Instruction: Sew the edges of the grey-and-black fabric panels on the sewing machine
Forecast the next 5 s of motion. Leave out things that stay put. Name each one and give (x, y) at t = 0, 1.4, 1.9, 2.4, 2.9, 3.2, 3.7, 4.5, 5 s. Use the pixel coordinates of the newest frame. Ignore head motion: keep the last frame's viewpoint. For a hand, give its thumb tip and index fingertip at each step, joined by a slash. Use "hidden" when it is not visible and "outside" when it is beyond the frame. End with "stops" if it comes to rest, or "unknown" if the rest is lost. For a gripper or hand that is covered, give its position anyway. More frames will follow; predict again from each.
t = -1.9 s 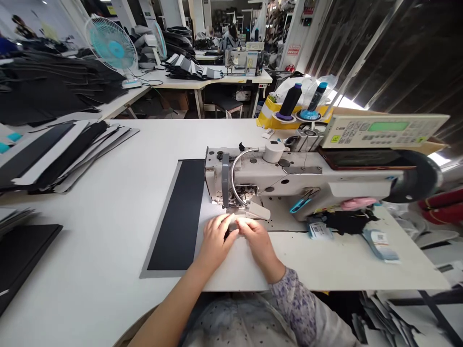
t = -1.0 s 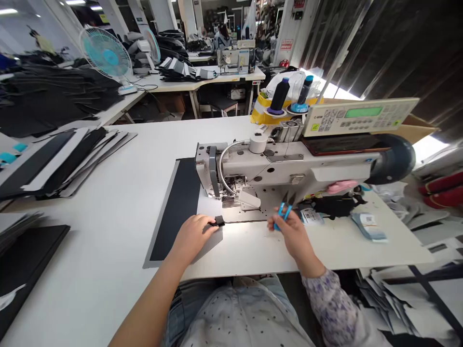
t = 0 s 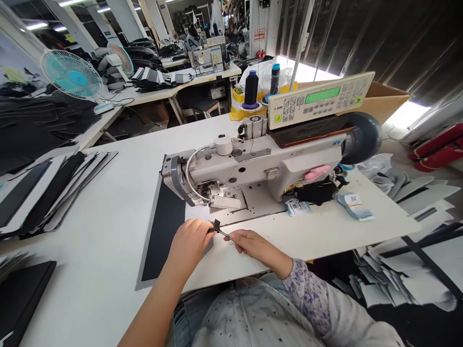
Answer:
grey-and-black fabric panel: (168, 222) (168, 222) (165, 224) (171, 224) (171, 221) (172, 211) (171, 201) (165, 208) (156, 235)
blue thread snips: (226, 235) (270, 188) stops
small black webbing tab: (216, 226) (206, 235) (205, 230) (210, 210) (211, 209) hidden hidden hidden (161, 193)
left hand: (212, 232)/(211, 232) (207, 237)/(203, 245) (198, 235)/(204, 235) (201, 220)/(204, 212) (199, 217)/(204, 212) (198, 214)/(201, 215) (197, 215)/(199, 213) (195, 218)/(201, 215) (203, 224)/(211, 218)
right hand: (230, 233)/(226, 242) (212, 239)/(205, 234) (202, 238)/(209, 228) (214, 211)/(213, 206) (213, 211)/(213, 206) (209, 239)/(208, 236) (210, 222)/(207, 219) (211, 214)/(211, 211) (208, 234)/(214, 238)

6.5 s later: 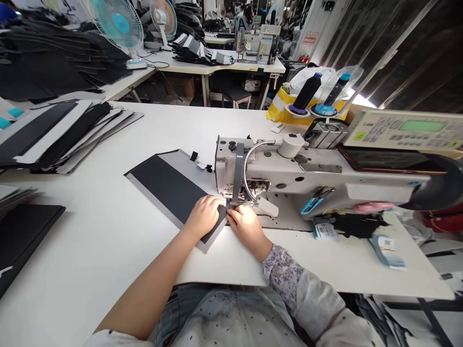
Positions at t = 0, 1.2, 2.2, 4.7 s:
grey-and-black fabric panel: (178, 193) (152, 235) (153, 215) (160, 274)
small black webbing tab: (194, 156) (149, 189) (155, 174) (106, 287)
left hand: (215, 208)/(223, 205) (220, 211)/(228, 204) (216, 201)/(221, 197) (179, 289)/(171, 305)
right hand: (229, 216)/(228, 212) (233, 206)/(232, 208) (219, 238)/(225, 208) (203, 263)/(199, 259)

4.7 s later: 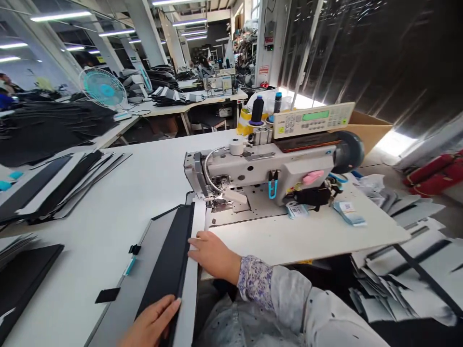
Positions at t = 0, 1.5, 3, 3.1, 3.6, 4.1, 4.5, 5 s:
grey-and-black fabric panel: (156, 280) (158, 286) (176, 240) (177, 237) (182, 218) (184, 205) (182, 193) (181, 178)
light grey fabric strip: (191, 275) (202, 275) (207, 259) (207, 256) (208, 220) (208, 211) (207, 206) hidden
small black webbing tab: (107, 295) (118, 311) (146, 252) (148, 246) (156, 216) (162, 200) (163, 190) (165, 181)
left hand: (175, 291)/(169, 311) (208, 204)/(209, 206) (209, 225)/(212, 215) (209, 224)/(213, 214) (208, 224)/(212, 215) (206, 233)/(211, 226) (207, 219)/(211, 215) (202, 210)/(206, 209)
right hand: (194, 262)/(191, 260) (207, 288)/(206, 286) (217, 251)/(213, 251) (217, 251)/(212, 250) (217, 271)/(211, 264) (217, 239)/(212, 239) (215, 223)/(210, 220) (218, 223)/(211, 221)

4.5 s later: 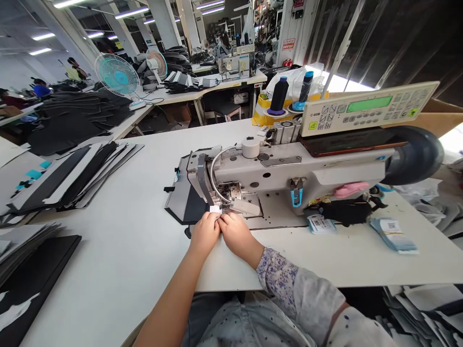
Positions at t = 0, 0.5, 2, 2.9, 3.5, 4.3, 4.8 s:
grey-and-black fabric panel: (188, 193) (190, 178) (165, 226) (179, 205) (174, 212) (89, 192) (66, 177)
blue thread snips: (297, 194) (297, 194) (295, 195) (222, 216) (242, 235) hidden hidden
light grey fabric strip: (215, 208) hidden (182, 200) (201, 191) (199, 200) (129, 185) (77, 174)
small black webbing tab: (169, 189) (171, 179) (141, 281) (135, 232) (128, 228) hidden hidden
left hand: (214, 222)/(219, 217) (209, 212)/(213, 210) (211, 236)/(211, 218) (194, 243)/(209, 228) (182, 250)/(196, 240) outside outside
right hand: (222, 228)/(217, 224) (225, 228)/(218, 226) (284, 211)/(299, 199) (223, 221)/(225, 214) (241, 238)/(240, 224) unknown

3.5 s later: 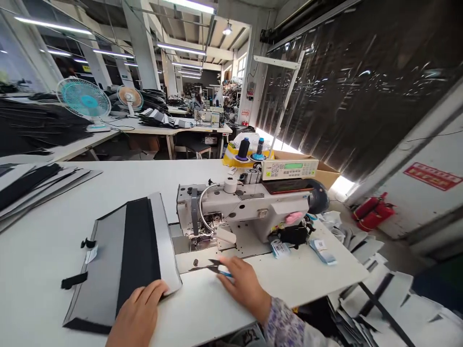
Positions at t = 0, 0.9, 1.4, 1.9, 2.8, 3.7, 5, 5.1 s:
grey-and-black fabric panel: (127, 260) outside outside stops
blue thread snips: (221, 270) hidden hidden hidden (267, 226) stops
grey fabric panel: hidden hidden hidden outside (156, 274) (159, 256) (164, 219) (165, 219)
light grey fabric strip: (164, 241) (67, 223) outside stops
left hand: (147, 305)/(166, 288) outside unknown

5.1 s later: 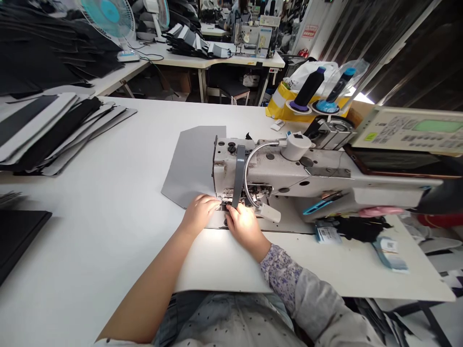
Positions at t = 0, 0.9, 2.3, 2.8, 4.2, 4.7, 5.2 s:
grey fabric panel: (195, 173) (146, 271) (166, 250) (168, 250) (166, 259) (168, 260) (146, 258)
black fabric strip: (16, 237) (16, 237) outside (66, 241) (181, 221) (179, 223) (155, 224)
left hand: (215, 204)/(220, 205) (222, 227)/(226, 217) outside (61, 261)/(79, 232) (88, 229)/(83, 229) (85, 234)/(80, 233) (217, 249)/(216, 220)
right hand: (229, 215)/(227, 206) (229, 222)/(234, 230) (226, 226)/(235, 233) (227, 223)/(234, 231) (201, 281)/(191, 273) (201, 281)/(191, 273) (224, 226)/(229, 228)

